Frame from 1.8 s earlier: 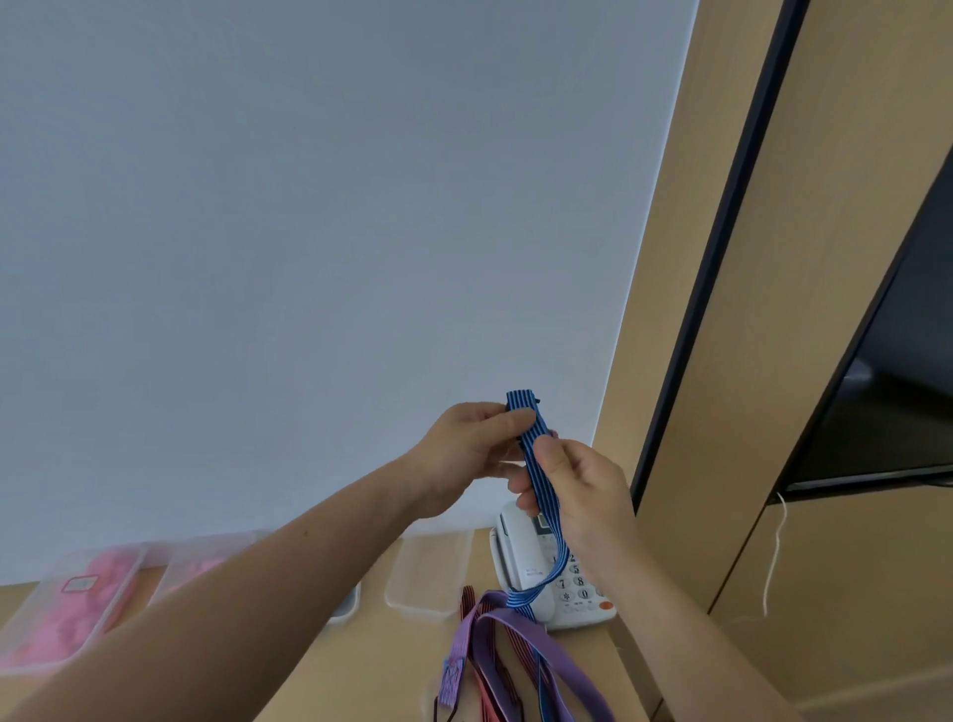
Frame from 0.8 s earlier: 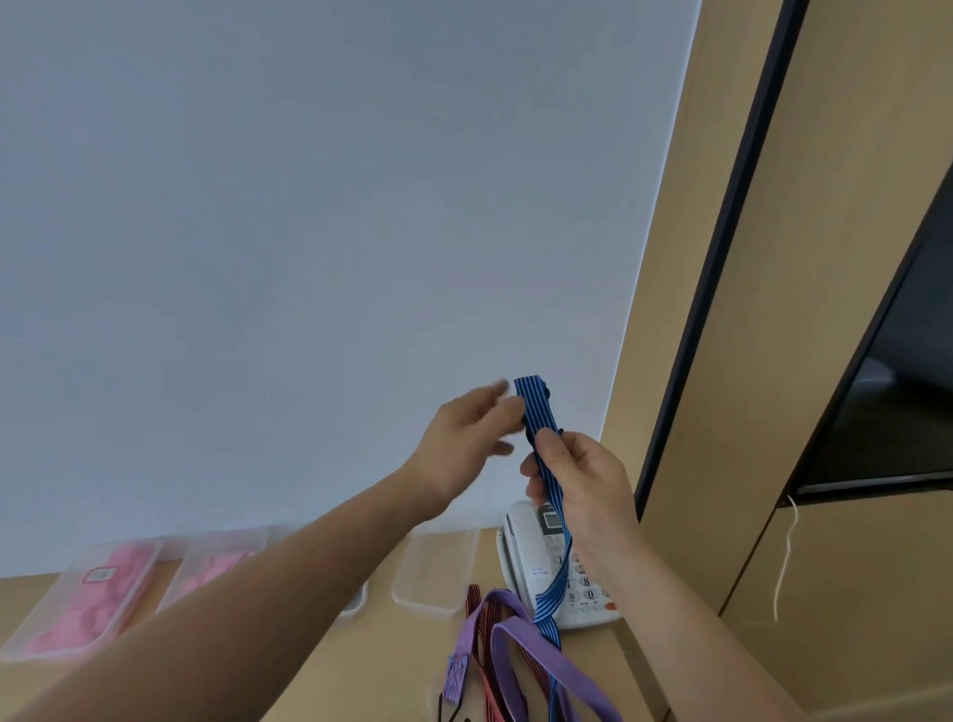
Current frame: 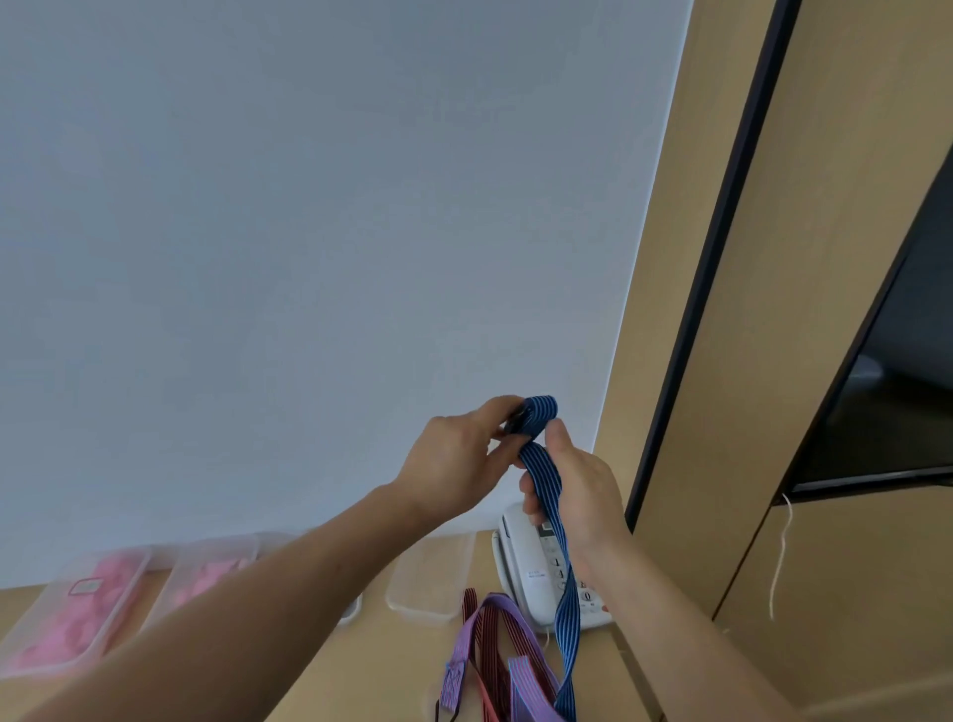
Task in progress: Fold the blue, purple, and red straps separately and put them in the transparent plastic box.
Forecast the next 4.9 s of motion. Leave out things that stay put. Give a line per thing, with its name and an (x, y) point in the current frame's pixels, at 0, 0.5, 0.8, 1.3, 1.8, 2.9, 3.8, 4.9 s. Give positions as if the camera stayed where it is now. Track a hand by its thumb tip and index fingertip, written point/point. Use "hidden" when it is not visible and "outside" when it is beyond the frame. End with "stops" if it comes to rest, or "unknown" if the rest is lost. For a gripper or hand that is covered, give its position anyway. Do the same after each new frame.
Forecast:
blue striped strap with hooks: (543, 473) (537, 475) (533, 475) (541, 461) (543, 471) (536, 476) (530, 448) (515, 438)
left hand: (523, 431)/(525, 401) (501, 444)/(507, 398) (521, 425)/(528, 436) (515, 410)/(517, 375) (487, 438)/(525, 396) (507, 440)/(533, 411) (515, 407)/(510, 365) (513, 413)/(503, 386)
right hand: (549, 418)/(510, 463) (530, 419)/(510, 458) (513, 440)/(509, 463) (541, 415)/(518, 454) (537, 419)/(510, 448) (544, 408)/(499, 467) (540, 428)/(522, 469) (516, 452)/(516, 480)

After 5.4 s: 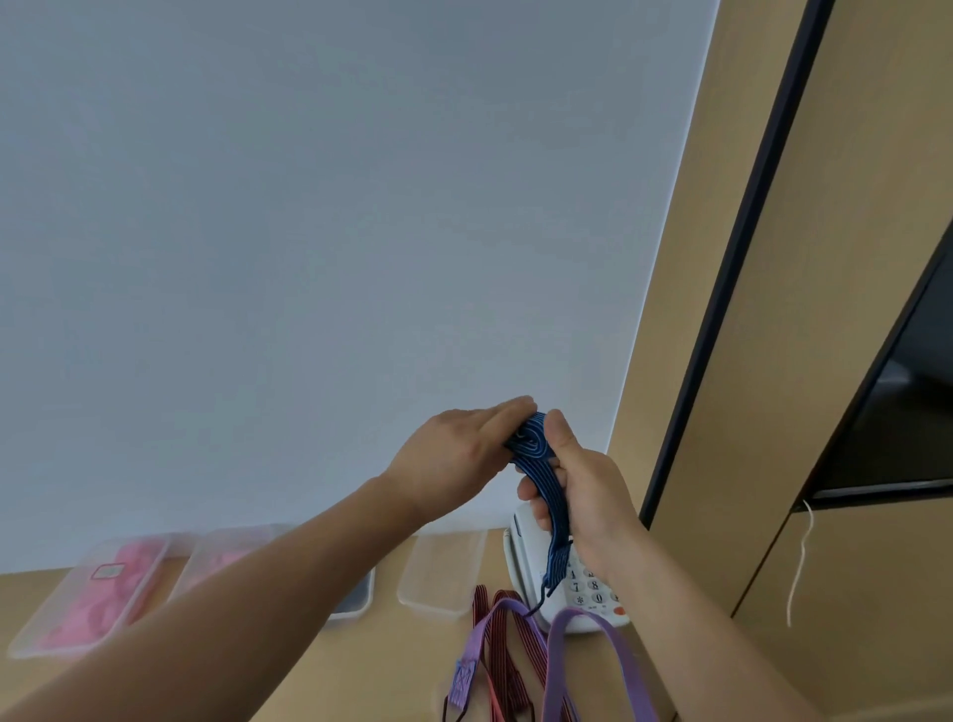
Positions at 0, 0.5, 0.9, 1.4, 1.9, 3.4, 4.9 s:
blue striped strap with hooks: (538, 462) (530, 432) (527, 424) (532, 422) (541, 457) (435, 502) (430, 556)
left hand: (506, 447)/(524, 404) (527, 409)/(537, 435) (526, 426)/(521, 373) (531, 439)/(529, 379) (489, 440)/(543, 407) (427, 476)/(430, 480) (408, 553)/(414, 544)
right hand: (553, 410)/(510, 467) (525, 432)/(517, 458) (543, 437)/(523, 469) (533, 448)/(545, 478) (549, 420)/(510, 461) (444, 500)/(463, 497) (431, 549)/(431, 543)

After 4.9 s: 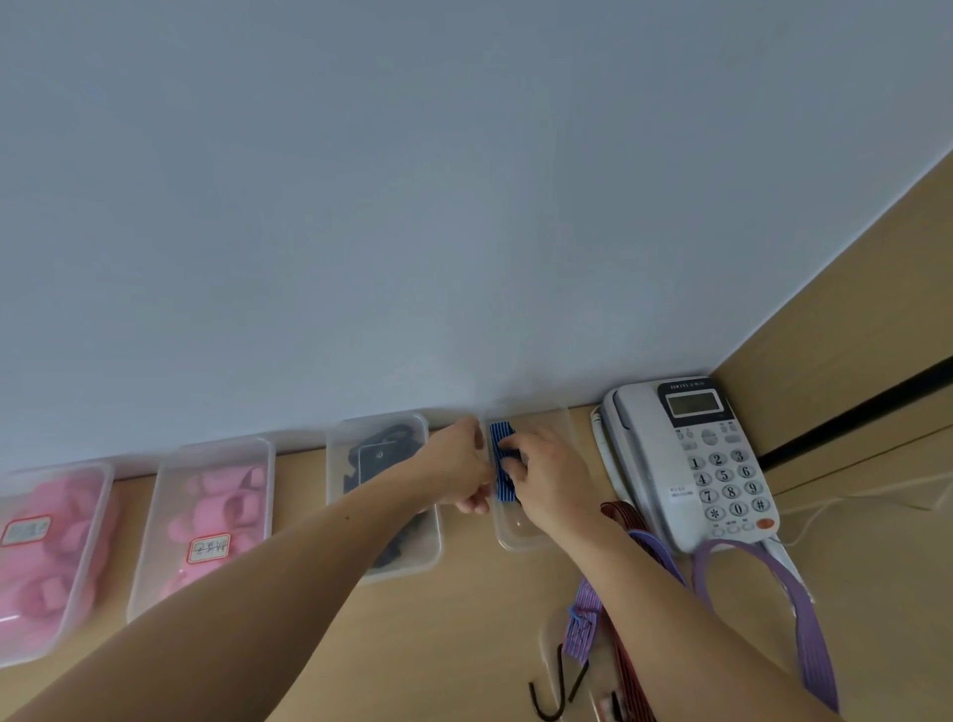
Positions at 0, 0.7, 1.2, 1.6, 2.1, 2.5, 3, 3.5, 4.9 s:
purple strap with hooks: (700, 581) (700, 581) (700, 651) (681, 669) (773, 672) outside outside outside outside
left hand: (481, 469)/(486, 452) (494, 432)/(491, 410) (595, 552)/(591, 548) (574, 632)/(538, 585) (798, 625)/(767, 541) outside outside outside outside
right hand: (508, 455)/(502, 442) (557, 455)/(548, 449) (660, 557)/(640, 528) (601, 577)/(578, 562) (717, 520)/(740, 518) outside outside outside outside

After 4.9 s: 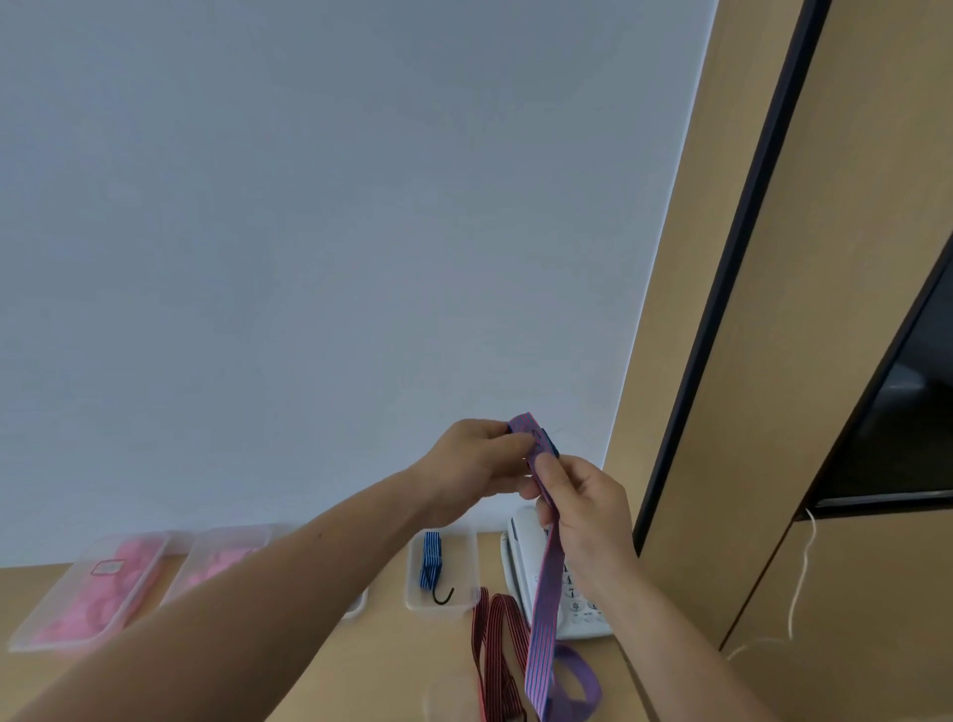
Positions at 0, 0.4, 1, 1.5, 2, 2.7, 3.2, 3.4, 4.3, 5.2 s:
purple strap with hooks: (545, 484) (540, 468) (544, 491) (529, 445) (537, 467) (551, 474) (538, 459) (551, 477) (546, 450) (554, 469)
left hand: (532, 444)/(544, 460) (528, 426)/(542, 426) (499, 445)/(526, 450) (524, 411)/(535, 431) (527, 417)/(532, 424) (501, 438)/(523, 401) (526, 426)/(536, 407) (529, 440)/(542, 419) (536, 430)/(540, 416) (497, 436)/(529, 389)
right hand: (538, 455)/(526, 479) (540, 445)/(530, 485) (537, 424)/(513, 480) (522, 451)/(515, 476) (539, 440)/(528, 490) (546, 427)/(522, 463) (539, 441)/(523, 481) (555, 428)/(522, 479) (541, 436)/(527, 477) (554, 418)/(521, 459)

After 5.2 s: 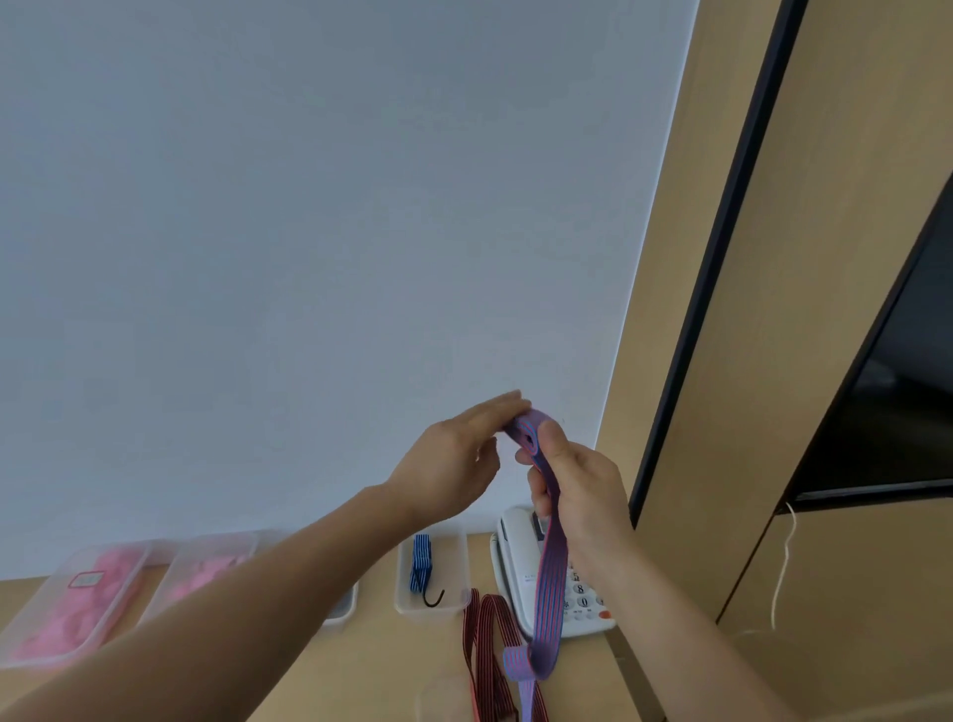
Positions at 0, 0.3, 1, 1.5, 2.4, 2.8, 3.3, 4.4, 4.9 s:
purple strap with hooks: (545, 469) (539, 439) (552, 478) (542, 430) (534, 406) (537, 433) (543, 469) (544, 470) (534, 436)
left hand: (487, 438)/(519, 391) (532, 420)/(539, 438) (528, 436)/(540, 413) (534, 410)/(546, 442) (522, 368)/(522, 335) (529, 405)/(526, 365) (491, 425)/(536, 395) (516, 443)/(533, 400) (517, 438)/(504, 386)
right hand: (545, 419)/(513, 460) (529, 432)/(527, 475) (561, 419)/(522, 473) (533, 421)/(534, 472) (529, 454)/(517, 438) (548, 405)/(520, 450) (540, 407)/(515, 462) (559, 412)/(517, 470) (539, 424)/(521, 458)

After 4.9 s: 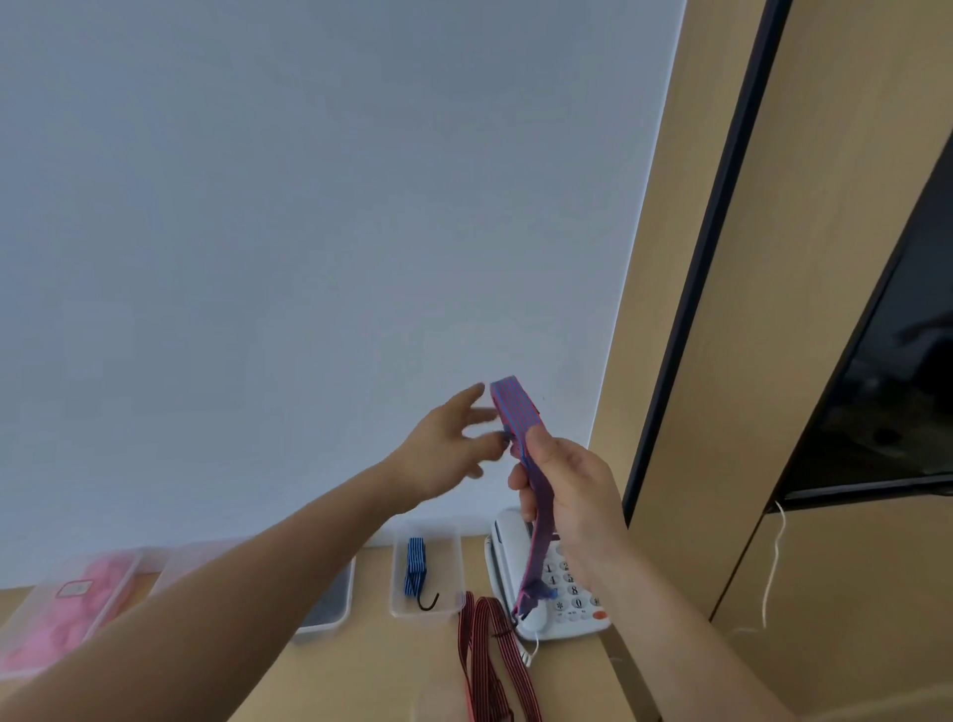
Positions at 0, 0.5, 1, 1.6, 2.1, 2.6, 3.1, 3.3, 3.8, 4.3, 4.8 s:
purple strap with hooks: (526, 439) (523, 424) (533, 456) (519, 429) (499, 420) (522, 425) (542, 456) (531, 461) (449, 460) (404, 495) (437, 524)
left hand: (510, 441)/(496, 390) (517, 424)/(510, 388) (497, 442)/(517, 398) (508, 405)/(519, 411) (488, 400)/(493, 395) (519, 434)/(510, 379) (513, 448)/(542, 421) (485, 456)/(527, 412) (443, 465)/(454, 473) (394, 492)/(414, 488) (417, 553)/(412, 542)
right hand: (531, 427)/(514, 460) (530, 434)/(512, 476) (552, 413)/(505, 469) (531, 430)/(514, 468) (516, 463)/(503, 478) (524, 453)/(505, 469) (547, 409)/(501, 442) (531, 425)/(500, 450) (424, 486)/(463, 455) (410, 493)/(426, 491) (442, 515)/(448, 513)

